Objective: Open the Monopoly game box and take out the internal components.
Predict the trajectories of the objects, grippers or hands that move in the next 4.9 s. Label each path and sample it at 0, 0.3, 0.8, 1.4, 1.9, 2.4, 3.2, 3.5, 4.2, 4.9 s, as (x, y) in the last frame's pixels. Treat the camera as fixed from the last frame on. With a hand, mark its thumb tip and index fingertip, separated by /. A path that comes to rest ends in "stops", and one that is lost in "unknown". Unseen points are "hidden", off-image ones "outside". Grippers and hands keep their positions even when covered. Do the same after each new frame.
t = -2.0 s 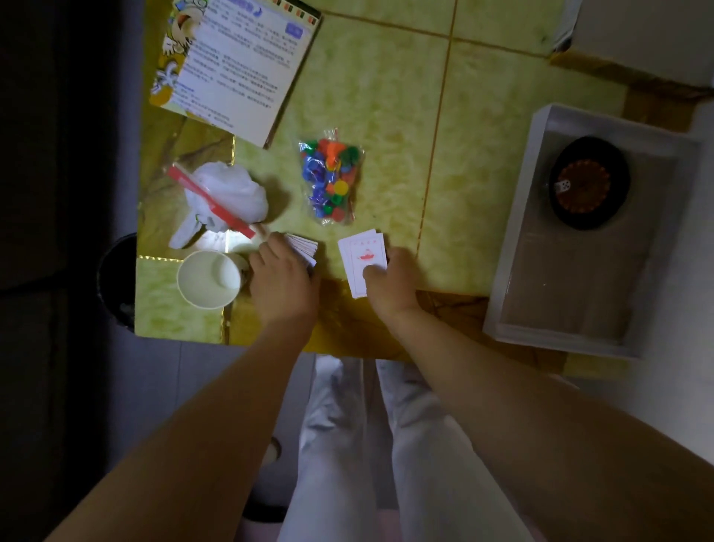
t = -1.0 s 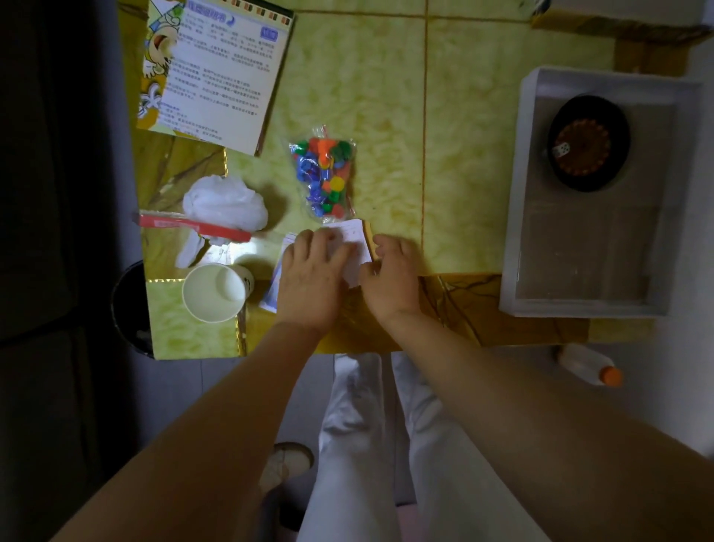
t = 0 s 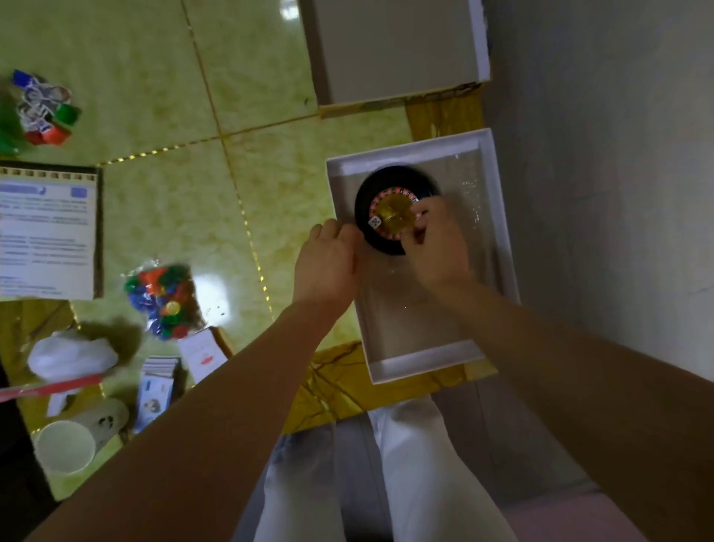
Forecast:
black roulette bowl: (395, 209) (395, 209) (395, 209) (398, 207) (395, 206) (396, 209) (263, 340) (250, 373) (261, 368) (266, 368)
red and gold roulette wheel: (394, 212) (390, 212) (436, 196) (439, 238) (408, 241) (417, 247) (277, 336) (252, 374) (262, 372) (261, 367)
small white die: (375, 222) (376, 221) (360, 208) hidden hidden hidden hidden hidden hidden (254, 372)
left hand: (349, 255)/(352, 241) (372, 236)/(363, 212) (369, 212)/(359, 203) (375, 217)/(372, 202) (361, 214)/(358, 201) (368, 198)/(358, 217) (227, 341)/(226, 357) (217, 373)/(218, 381) (237, 375)/(224, 362) (253, 379)/(252, 360)
right hand: (407, 231)/(413, 208) (395, 219)/(393, 199) (434, 205)/(445, 193) (436, 199)/(433, 226) (397, 199)/(402, 207) (398, 208)/(411, 216) (292, 313)/(280, 299) (274, 345)/(266, 335) (284, 347)/(279, 340) (310, 346)/(306, 325)

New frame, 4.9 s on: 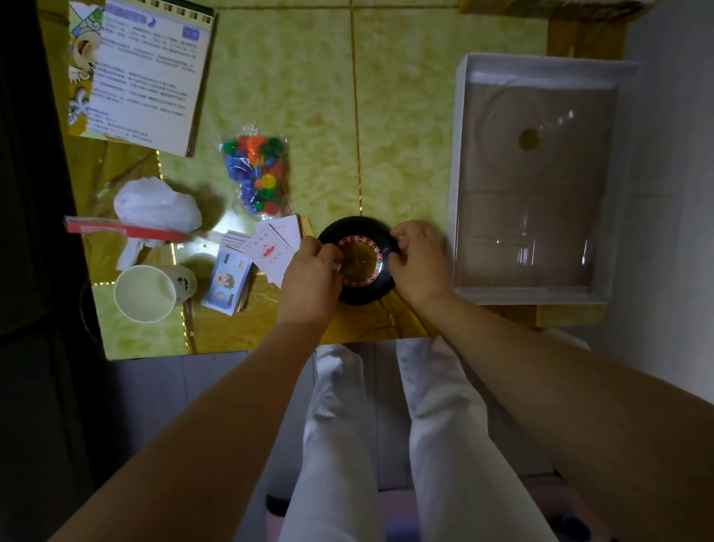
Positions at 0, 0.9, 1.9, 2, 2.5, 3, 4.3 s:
small round gold cap: (529, 139) (532, 136) (410, 214) (405, 239) (412, 243) (419, 246) (419, 246)
white game box with plastic insert: (540, 181) (540, 181) (540, 181) (540, 181) (540, 181) (547, 178) (596, 166)
left hand: (335, 273)/(335, 256) (457, 170)/(441, 157) (385, 179)/(386, 176) (372, 190)/(375, 188) (327, 227)/(333, 218) (345, 222)/(352, 215) (466, 107)/(464, 103)
right hand: (396, 254)/(394, 233) (535, 153)/(531, 132) (415, 218)/(408, 215) (419, 234)/(406, 234) (404, 222)/(395, 206) (466, 205)/(467, 170) (636, 84)/(646, 59)

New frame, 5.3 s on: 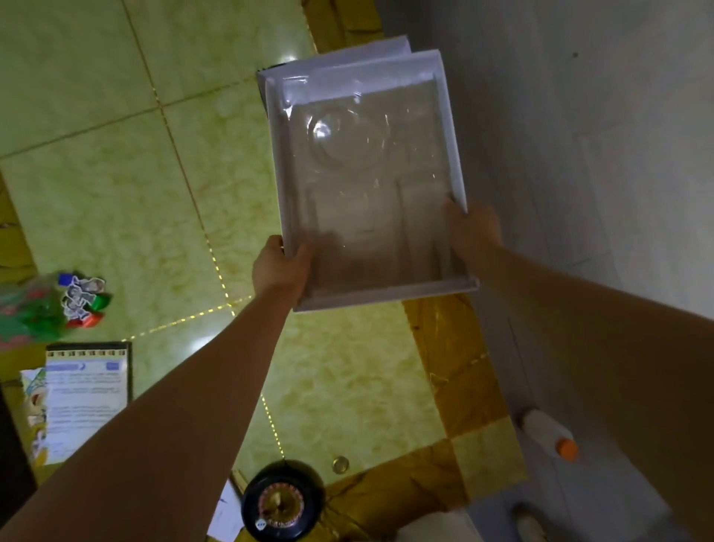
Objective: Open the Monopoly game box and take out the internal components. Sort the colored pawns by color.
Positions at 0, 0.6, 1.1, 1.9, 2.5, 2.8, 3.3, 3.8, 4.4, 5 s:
black roulette bowl: (283, 501) (283, 501) (283, 501) (283, 501) (283, 501) (283, 501) (283, 501) (279, 506) (256, 412) (156, 370)
red and gold roulette wheel: (280, 504) (280, 504) (280, 504) (280, 504) (280, 504) (280, 504) (280, 504) (278, 509) (253, 415) (155, 372)
small white die: (261, 524) (261, 524) (261, 524) (261, 524) (261, 524) (261, 524) (261, 524) (261, 524) (233, 412) (132, 366)
white game box with plastic insert: (368, 184) (352, 153) (332, 190) (122, 152) (33, 155) (38, 191) stops
cardboard game box lid: (340, 55) (340, 55) (343, 299) (72, 277) outside (21, 315) stops
left hand: (310, 239)/(295, 250) (304, 230)/(289, 234) (274, 280)/(272, 286) (68, 276)/(57, 260) (6, 289)/(9, 277) (20, 305)/(4, 281) (185, 404)/(188, 392) (190, 482)/(168, 461) (182, 488)/(158, 468) (130, 445)/(128, 420)
right hand: (446, 194)/(445, 212) (433, 213)/(445, 207) (405, 259)/(414, 250) (214, 236)/(214, 223) (117, 235)/(128, 215) (120, 265)/(135, 230) (256, 414)/(257, 420) (283, 480)/(296, 472) (282, 416)/(284, 415) (190, 384)/(187, 386)

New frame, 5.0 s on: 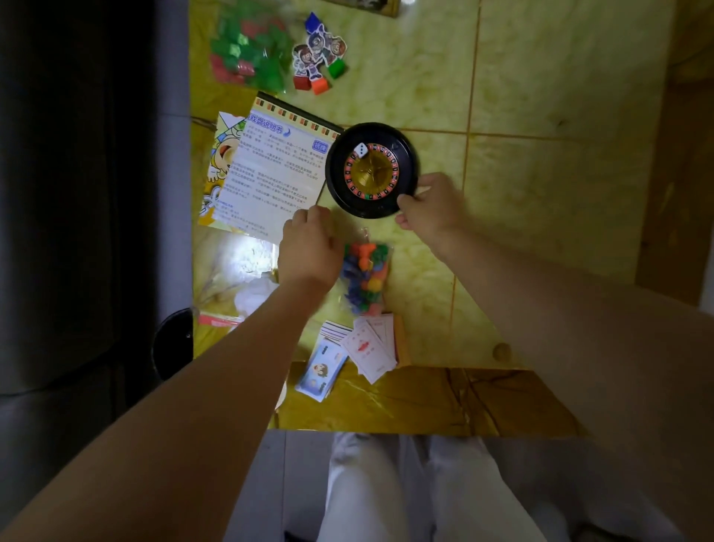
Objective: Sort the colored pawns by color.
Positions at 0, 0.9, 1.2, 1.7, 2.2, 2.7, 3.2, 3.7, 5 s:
small round gold cap: (502, 352) (502, 352) (502, 352) (502, 352) (502, 352) (502, 352) (502, 352) (449, 334) (434, 347)
clear zip bag for colored pawns: (365, 275) (392, 275) (420, 277) (462, 284) (507, 281) (524, 265) (492, 259) (456, 260) (490, 274)
pile of small colored pawns: (365, 277) (392, 275) (423, 275) (463, 278) (486, 286) (488, 273) (469, 281) (441, 281) (468, 273)
left hand: (325, 235)/(321, 212) (353, 274)/(361, 267) (400, 278)/(407, 278) (450, 275)/(445, 289) (462, 255)/(451, 262) (500, 311)/(493, 222) (484, 272)/(455, 253) (455, 275)/(428, 262) (489, 337)/(448, 290)
right hand: (398, 201)/(403, 200) (404, 267)/(402, 271) (429, 260)/(416, 260) (462, 259)/(465, 252) (541, 262)/(559, 262) (559, 249)/(540, 249) (525, 287)/(517, 290) (460, 340)/(457, 341) (496, 291)/(499, 303)

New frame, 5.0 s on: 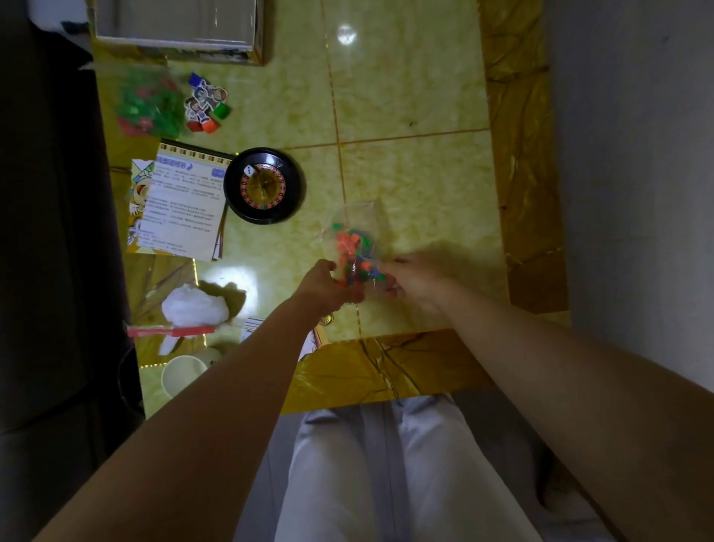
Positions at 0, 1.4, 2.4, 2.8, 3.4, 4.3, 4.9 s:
clear zip bag for colored pawns: (357, 248) (379, 241) (388, 232) (423, 233) (458, 183) (473, 179) (473, 179)
pile of small colored pawns: (357, 255) (344, 212) stops
left hand: (364, 299)/(337, 270) (351, 230)/(362, 268) (378, 236)/(385, 261) (412, 245)/(406, 253) (375, 254)/(374, 249) (332, 264)/(339, 251) (324, 270)/(314, 255)
right hand: (368, 263)/(373, 272) (404, 211)/(398, 248) (412, 216)/(410, 216) (428, 244)/(427, 233) (485, 183)/(504, 170) (421, 234)/(421, 234) (416, 208)/(412, 226)

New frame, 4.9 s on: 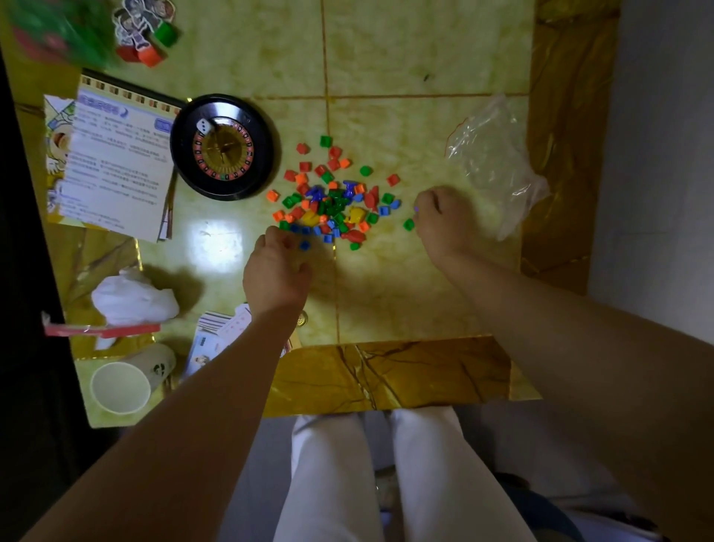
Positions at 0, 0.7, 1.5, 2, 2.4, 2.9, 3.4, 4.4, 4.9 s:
handful of blue pawns: (417, 209) (391, 220) (359, 232) (342, 228) (329, 225) (374, 232) hidden hidden hidden
left hand: (299, 264)/(287, 243) (276, 244)/(288, 251) (280, 227)/(283, 224) (260, 231)/(268, 225) (255, 221)/(250, 244) (278, 222)/(284, 232) (300, 228)/(299, 223) (326, 216)/(320, 204) (314, 202)/(317, 220)
right hand: (420, 196)/(412, 219) (320, 245)/(325, 233) (359, 224)/(345, 237) (307, 234)/(318, 221) (329, 213)/(324, 227) (372, 221)/(362, 230) (329, 229)/(339, 218) (369, 191)/(367, 196) (365, 175)/(368, 180)

